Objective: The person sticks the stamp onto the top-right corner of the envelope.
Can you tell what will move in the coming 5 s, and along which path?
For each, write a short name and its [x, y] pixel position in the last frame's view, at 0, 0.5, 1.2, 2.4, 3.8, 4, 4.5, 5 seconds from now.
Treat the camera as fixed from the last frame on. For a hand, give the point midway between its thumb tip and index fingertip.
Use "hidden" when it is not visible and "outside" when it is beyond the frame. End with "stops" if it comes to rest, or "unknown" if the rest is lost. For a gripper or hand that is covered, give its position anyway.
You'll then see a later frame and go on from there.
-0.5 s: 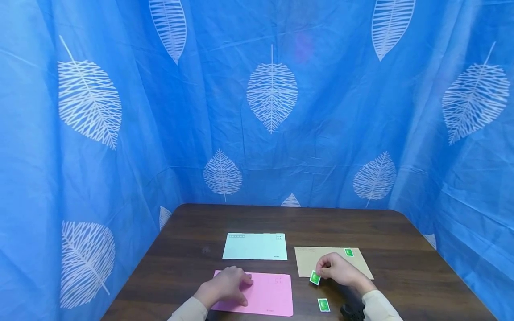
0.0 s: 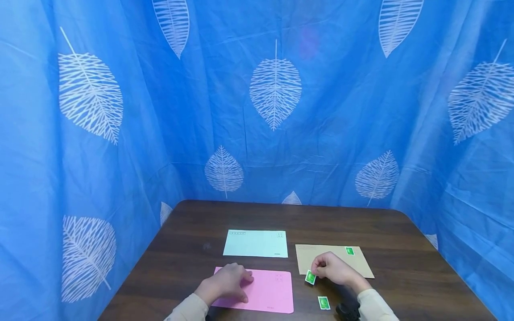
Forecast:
green postage stamp: [311, 277] [304, 277] [300, 275] [291, 274] [282, 274] [282, 273] [277, 274] [276, 275]
right hand: [315, 276] [309, 274] [304, 272] [294, 271] [285, 270] [284, 271] [279, 271] [277, 272]

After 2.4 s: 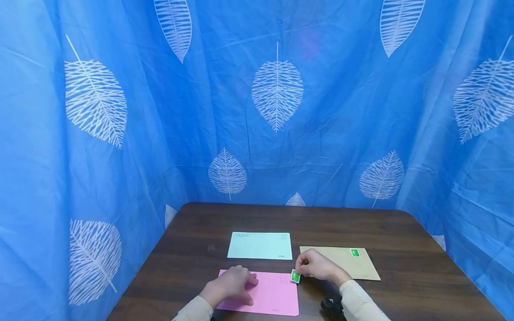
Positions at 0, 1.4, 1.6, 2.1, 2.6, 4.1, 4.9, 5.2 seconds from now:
green postage stamp: [296, 276] [287, 276] [286, 275] [281, 276] [280, 277] stops
right hand: [299, 273] [289, 272] [289, 272] [283, 273] [281, 274] stops

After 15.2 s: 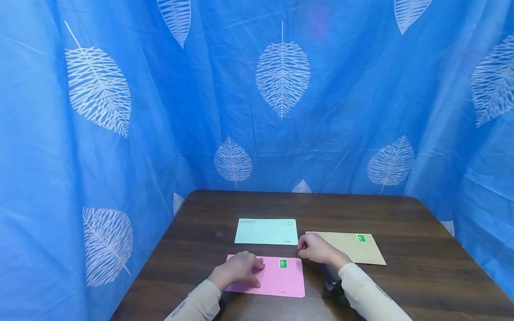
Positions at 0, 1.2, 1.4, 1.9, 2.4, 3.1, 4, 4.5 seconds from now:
left hand: [265, 279] [265, 286] [266, 288] [265, 289] [266, 279] [267, 254] [271, 233] [269, 237]
right hand: [300, 255] [332, 270] [336, 273] [341, 280] [339, 286] stops

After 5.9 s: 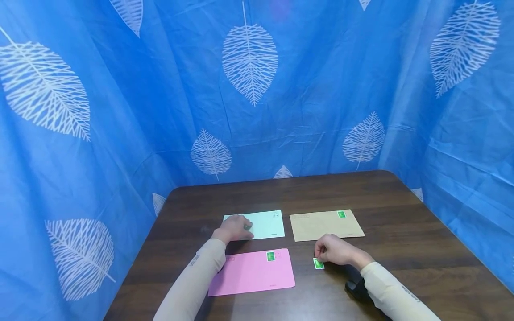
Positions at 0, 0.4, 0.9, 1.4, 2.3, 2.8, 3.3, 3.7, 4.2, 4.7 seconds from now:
green postage stamp: [319, 263] [318, 264] [317, 261] [316, 258] [311, 253] [308, 251] [301, 245] [298, 241] [293, 237] [290, 231]
right hand: [321, 261] [321, 262] [320, 259] [318, 256] [313, 252] [309, 249] [303, 243] [300, 239] [295, 235] [291, 229]

